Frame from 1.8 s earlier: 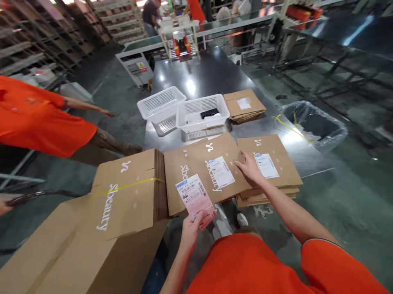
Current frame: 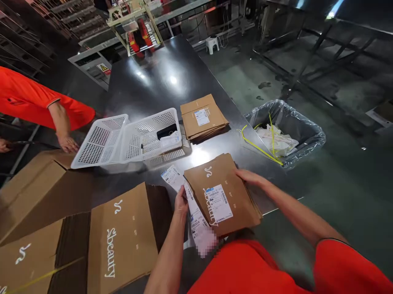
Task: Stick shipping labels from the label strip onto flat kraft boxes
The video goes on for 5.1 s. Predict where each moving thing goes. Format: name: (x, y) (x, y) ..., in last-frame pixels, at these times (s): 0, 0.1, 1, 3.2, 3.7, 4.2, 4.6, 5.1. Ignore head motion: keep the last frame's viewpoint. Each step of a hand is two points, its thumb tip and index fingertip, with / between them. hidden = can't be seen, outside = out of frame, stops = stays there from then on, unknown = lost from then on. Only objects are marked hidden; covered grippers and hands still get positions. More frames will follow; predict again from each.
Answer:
strip of shipping labels: (192, 212) (190, 213) (195, 221) (183, 195) (156, 289) outside outside outside
stack of labelled flat kraft boxes: (222, 200) (222, 199) (222, 193) (205, 117) stops
flat kraft box: (220, 196) (219, 195) (220, 186) (201, 105) stops
white shipping label: (218, 204) (217, 203) (219, 193) (199, 108) stops
left hand: (183, 186)/(185, 183) (183, 188)/(185, 184) (194, 210)/(197, 208) (175, 189)/(185, 188) outside/(158, 269) outside outside outside

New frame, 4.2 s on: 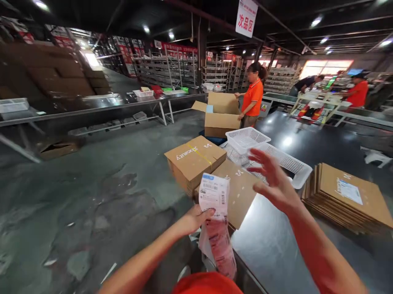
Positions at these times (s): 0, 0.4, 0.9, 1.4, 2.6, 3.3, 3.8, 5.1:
strip of shipping labels: (216, 222) (198, 213) (197, 226) (208, 214) (221, 223) (204, 222) (202, 212) (207, 207)
flat kraft box: (236, 189) (236, 189) (236, 189) (236, 189) (283, 248) stops
flat kraft box: hidden hidden hidden hidden (228, 186) (228, 186) (228, 186) (229, 194)
white shipping label: hidden hidden hidden (226, 191) (278, 248) (276, 243) stops
left hand: (213, 209)/(220, 206) (195, 220)/(200, 198) (204, 212)/(206, 204) (207, 217)/(207, 215) (221, 223)/(218, 231) (213, 206)/(204, 211) (194, 218)/(193, 222) (204, 208)/(205, 209)
right hand: (245, 178)/(244, 155) (208, 192)/(216, 202) (206, 209)/(207, 220) (228, 187)/(231, 186) (279, 231)/(289, 226) (220, 202)/(219, 205) (230, 181)/(230, 184) (255, 208)/(258, 210)

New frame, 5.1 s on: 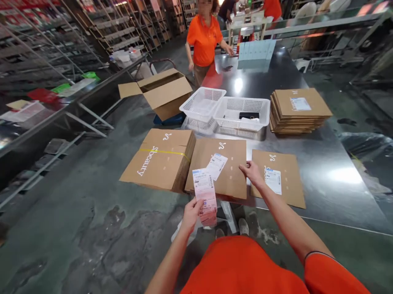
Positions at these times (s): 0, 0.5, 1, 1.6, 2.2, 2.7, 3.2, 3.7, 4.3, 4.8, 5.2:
strip of shipping labels: (205, 196) (227, 207) (217, 215) (208, 215) (213, 216) (215, 216) (212, 214) (214, 215) (213, 207) (193, 198) (194, 191)
flat kraft box: (218, 167) (277, 175) stops
white shipping label: (216, 167) (270, 174) stops
left hand: (204, 200)/(205, 198) (226, 214)/(224, 218) (217, 200)/(212, 207) (207, 206)/(202, 201) (211, 204)/(203, 216) (215, 213)/(210, 212) (212, 212)/(208, 213) (211, 213)/(210, 217) (212, 209)/(210, 205) (190, 208)/(194, 206) (191, 194)/(193, 193)
right hand: (244, 164)/(247, 163) (250, 178)/(247, 166) (218, 200)/(218, 198) (207, 201)/(209, 200) (212, 201)/(212, 201) (214, 202)/(214, 202) (215, 200)/(213, 191) (214, 199)/(216, 199) (216, 166)/(217, 164) (205, 170)/(205, 161) (235, 164)/(237, 164)

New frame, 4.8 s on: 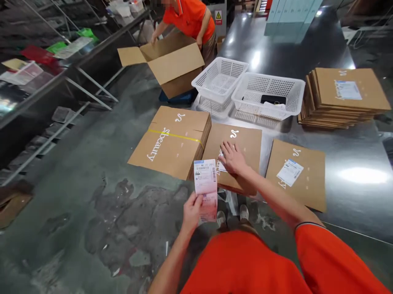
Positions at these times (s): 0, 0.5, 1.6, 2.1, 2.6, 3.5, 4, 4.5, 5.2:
strip of shipping labels: (206, 189) (207, 182) (217, 190) (232, 203) (252, 207) (233, 212) (220, 183) (262, 194) (248, 198)
flat kraft box: (233, 155) (231, 158) (314, 172) (314, 172) (314, 172) (314, 172) (314, 172) hidden hidden
flat kraft box: hidden hidden (235, 156) (235, 156) (235, 156) (235, 156) (236, 155) (322, 171) (314, 174)
white shipping label: (223, 162) (227, 159) (310, 173) (310, 173) (310, 173) (310, 173) (310, 173) hidden hidden
white shipping label: hidden hidden hidden hidden hidden (233, 160) (234, 160) (313, 173) (308, 175)
left hand: (202, 199)/(206, 197) (205, 186)/(206, 183) (207, 190)/(210, 190) (225, 208)/(229, 209) (250, 222)/(247, 205) (231, 212)/(228, 210) (221, 190)/(223, 186) (260, 204)/(263, 205) (245, 187)/(240, 194)
right hand: (220, 160)/(220, 150) (254, 158)/(256, 157) unknown

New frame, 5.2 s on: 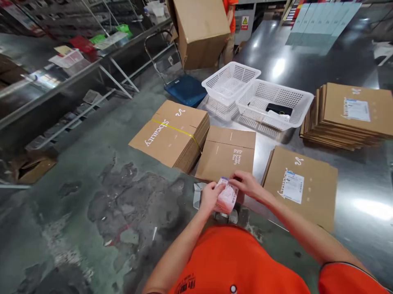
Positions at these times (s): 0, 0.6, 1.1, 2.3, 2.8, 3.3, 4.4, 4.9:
strip of shipping labels: (226, 196) (201, 190) (229, 192) (211, 198) (209, 177) (237, 200) (201, 189) (202, 174)
flat kraft box: (227, 155) (227, 155) (288, 174) (297, 188) (297, 188) hidden hidden hidden
flat kraft box: hidden hidden (227, 157) (227, 157) (226, 161) (293, 189) (291, 185) (291, 185)
white shipping label: hidden (226, 161) (289, 179) (291, 186) (291, 186) hidden hidden hidden
white shipping label: hidden hidden hidden (227, 162) (225, 162) (289, 189) (286, 185) (286, 185)
left hand: (226, 185)/(219, 191) (198, 182)/(202, 179) (231, 193)/(230, 195) (208, 201)/(207, 203) (205, 183)/(207, 181) (239, 201)/(235, 203) (204, 192)/(205, 193) (205, 178)/(204, 180)
right hand: (229, 177)/(231, 180) (213, 179)/(212, 165) (304, 182)/(314, 177) (225, 154)/(226, 144) (247, 166)/(249, 159) (299, 185)/(305, 172) (222, 161)/(222, 151) (247, 171)/(251, 164)

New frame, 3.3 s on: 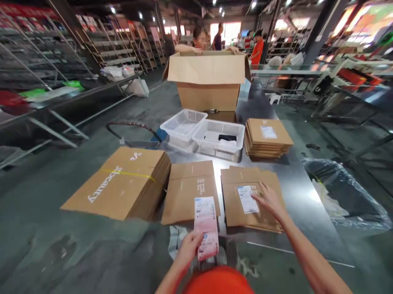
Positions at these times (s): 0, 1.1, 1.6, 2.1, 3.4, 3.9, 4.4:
strip of shipping labels: (206, 227) (169, 231) (168, 212) (211, 222) hidden hidden (193, 230)
flat kraft box: (190, 191) (190, 191) (192, 193) (249, 191) (242, 181) hidden hidden
flat kraft box: hidden hidden hidden (191, 187) (191, 187) (212, 190) (243, 193)
white shipping label: hidden (195, 191) (193, 198) (249, 195) (243, 188) hidden hidden
white shipping label: hidden hidden hidden hidden (190, 191) (211, 193) (242, 196)
left hand: (206, 228)/(206, 232) (172, 233)/(175, 234) (171, 215)/(171, 219) (214, 228)/(213, 237) unknown
right hand: (251, 193)/(254, 181) (188, 191)/(187, 181) (213, 193)/(216, 186) (247, 193)/(249, 179) (189, 207)/(183, 202) unknown

